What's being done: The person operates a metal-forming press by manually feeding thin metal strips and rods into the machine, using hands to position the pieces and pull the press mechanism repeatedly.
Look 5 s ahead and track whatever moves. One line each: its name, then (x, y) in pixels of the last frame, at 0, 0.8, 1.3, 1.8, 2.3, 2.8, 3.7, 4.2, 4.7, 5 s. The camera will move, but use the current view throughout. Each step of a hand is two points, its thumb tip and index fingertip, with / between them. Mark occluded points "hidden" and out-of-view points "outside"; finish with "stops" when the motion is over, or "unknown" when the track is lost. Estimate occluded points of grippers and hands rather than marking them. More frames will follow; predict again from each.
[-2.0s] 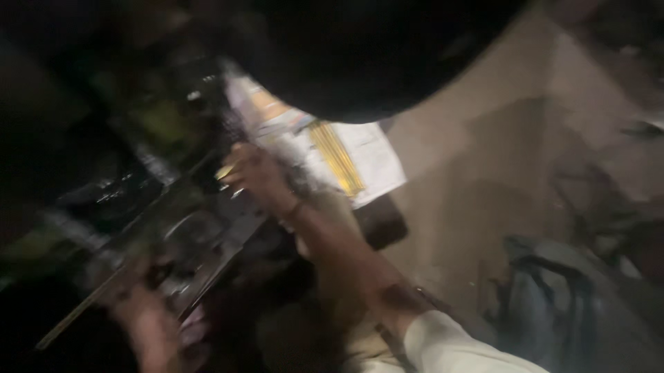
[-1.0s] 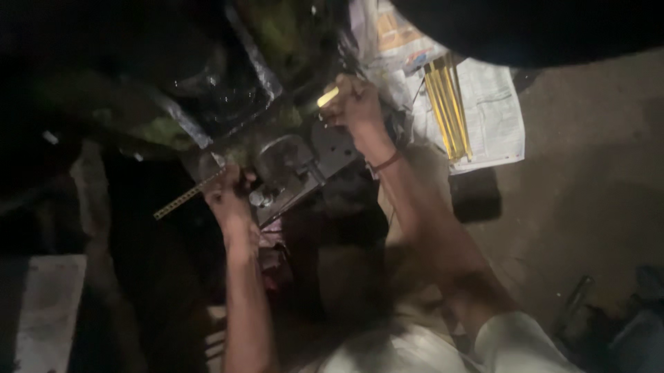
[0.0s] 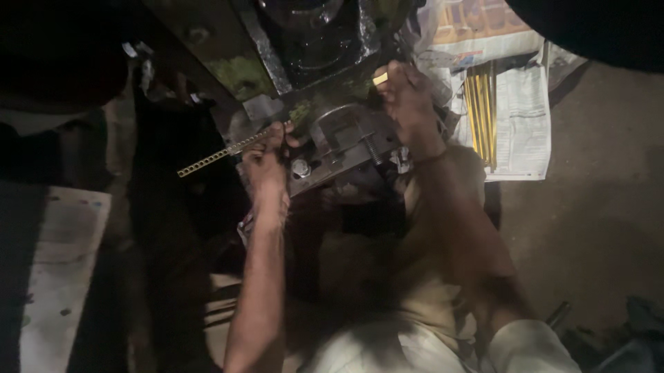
thin brass strip: (286, 124) (280, 126) (271, 138) (270, 141) (271, 132) (268, 131) (266, 134) (263, 139) (265, 138) (257, 146)
left hand: (277, 122)/(290, 131) (273, 129)/(278, 138) (277, 148)/(252, 148) (273, 145)/(271, 142) (275, 132)/(271, 138) (281, 126)/(285, 126) (276, 130)/(284, 128) (281, 129)/(288, 138) (280, 130)/(285, 138) (275, 132)/(280, 138)
right hand: (393, 63)/(382, 73) (392, 68)/(380, 82) (383, 71)/(370, 86) (379, 84)/(385, 82) (382, 70)/(391, 91) (378, 70)/(382, 86) (374, 74)/(377, 90) (370, 82)/(374, 93) (372, 78)/(373, 85) (367, 87)/(367, 94)

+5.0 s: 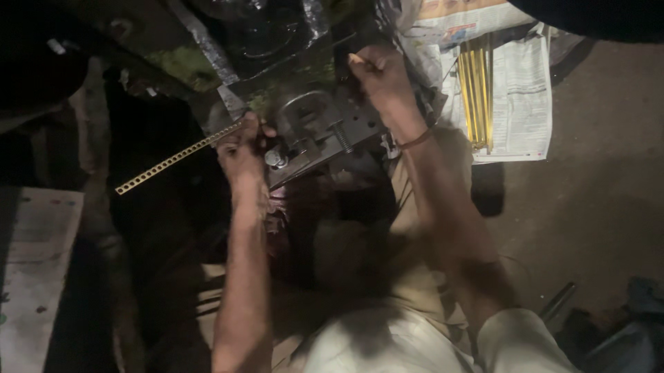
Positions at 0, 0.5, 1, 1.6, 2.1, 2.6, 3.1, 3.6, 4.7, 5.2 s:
thin brass strip: (234, 127) (239, 118) (232, 115) (229, 124) (226, 129) (217, 129) (214, 138) (209, 137) (207, 135) (200, 135)
left hand: (252, 112)/(259, 119) (256, 111)/(263, 116) (258, 102)/(260, 106) (254, 109)/(262, 113) (253, 113)/(253, 111) (257, 120)/(248, 123) (252, 119)/(245, 121) (250, 117)/(250, 116) (259, 124)/(240, 122) (245, 126)/(220, 123)
right hand: (351, 61)/(352, 68) (359, 58)/(360, 63) (360, 51)/(362, 57) (356, 64)/(356, 67) (351, 64)/(350, 64) (349, 64)/(349, 54) (343, 75)/(343, 72) (345, 73)/(352, 74) (352, 77)/(346, 71) (485, 149)/(493, 143)

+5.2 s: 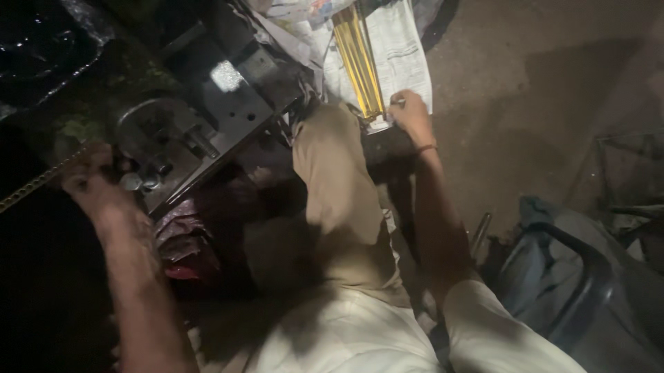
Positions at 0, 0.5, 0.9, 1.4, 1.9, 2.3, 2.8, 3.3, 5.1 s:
thin brass strip: (41, 179) (41, 181) (33, 182) (6, 220) outside (7, 219) (11, 221) outside (52, 267)
thin brass strip: (373, 60) (378, 64) (376, 63) (361, 51) (382, 66) (348, 59) (346, 51) (345, 47) (294, 56)
left hand: (100, 153)/(71, 157) (93, 140)/(84, 147) (97, 141)/(74, 152) (91, 148)/(95, 146) (77, 151)/(94, 149) (85, 153)/(110, 150) (75, 161)/(107, 170) (78, 162)/(102, 160) (136, 216)/(150, 198)
right hand: (388, 105)/(394, 97) (392, 113)/(395, 110) (393, 110)/(392, 106) (377, 70)/(368, 71) (371, 80)/(359, 81) (305, 68)/(301, 55) (304, 60)/(299, 52) (302, 60)/(296, 45) (266, 106)/(261, 98)

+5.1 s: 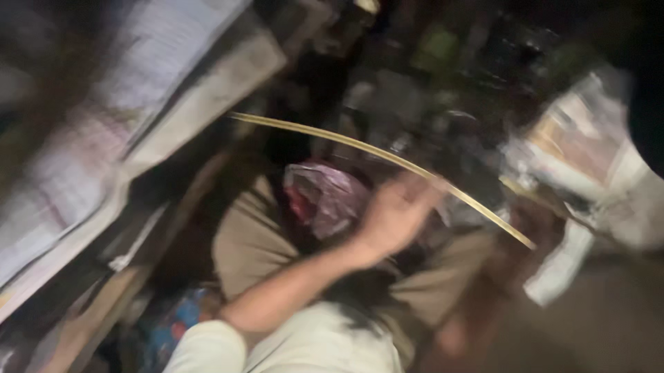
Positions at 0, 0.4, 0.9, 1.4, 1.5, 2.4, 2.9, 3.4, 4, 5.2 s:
thin brass strip: (392, 159) outside hidden hidden hidden hidden hidden hidden hidden hidden
thin brass strip: (565, 210) (543, 210) (507, 210) (593, 217) (581, 215) (539, 139) (552, 141) (542, 149) (543, 148) (549, 146)
left hand: (434, 182)/(435, 180) (188, 45)/(217, 43) (367, 228)/(366, 220) (361, 228)/(356, 230) (362, 233)/(355, 238) (345, 240)/(346, 241) (344, 236)/(343, 240) (349, 229)/(347, 236) (342, 229)/(349, 231) (349, 227)/(358, 229)
right hand: (518, 210)/(519, 204) (497, 193)/(499, 191) (416, 219)/(412, 213) (568, 186)/(556, 183) (559, 184)/(543, 175) (534, 132)/(523, 129) (554, 134)/(536, 133) (549, 142)/(529, 139) stops

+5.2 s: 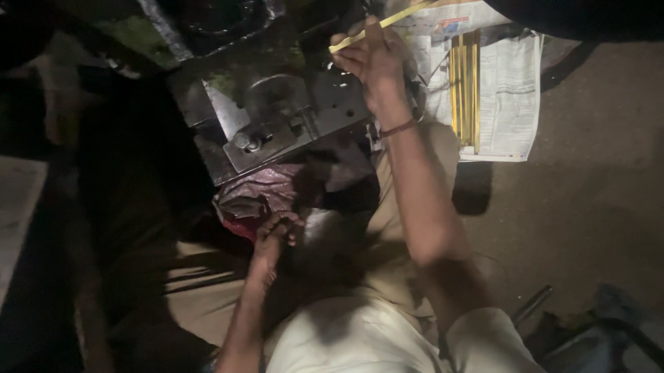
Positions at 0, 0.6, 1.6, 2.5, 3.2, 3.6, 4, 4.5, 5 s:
thin brass strip: (379, 26) (386, 27) (397, 18) (375, 17) (382, 5) (355, 22) (380, 11) (350, 31) (343, 31)
left hand: (287, 222)/(295, 218) (298, 221)/(304, 218) (185, 180)/(183, 167) (216, 90)/(220, 87) (204, 92)/(213, 82) (206, 93)/(213, 81) (213, 92)/(222, 82) (215, 87)/(230, 87) (232, 90)/(236, 94)
right hand: (374, 19)/(360, 31) (367, 22)/(354, 36) (374, 26)/(366, 28) (353, 51)/(356, 40) (355, 31)/(363, 16) (337, 45)/(337, 20) (362, 24)/(361, 24) (338, 50)/(339, 28) (337, 36)/(336, 35)

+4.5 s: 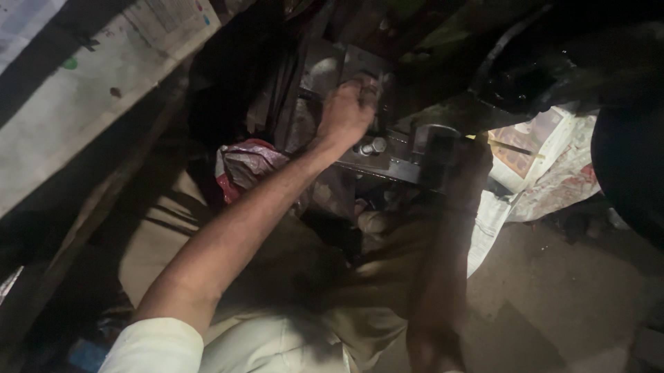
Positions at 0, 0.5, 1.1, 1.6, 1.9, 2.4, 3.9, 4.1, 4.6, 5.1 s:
left hand: (368, 90)/(371, 97) (374, 101)/(366, 103) (365, 104)/(365, 102) (367, 105)/(360, 101) (367, 106)/(356, 98) (370, 104)/(355, 83) (373, 103)/(364, 96) (377, 103)/(370, 100) (379, 100)/(364, 100) (372, 98)/(367, 109)
right hand: (458, 141)/(467, 129) (467, 134)/(463, 132) (495, 141)/(482, 136) (496, 139)/(474, 137) (498, 136)/(474, 136) (500, 137)/(476, 136) (496, 132)/(476, 133) (492, 131)/(473, 132) (490, 138)/(479, 133) (483, 137)/(469, 139)

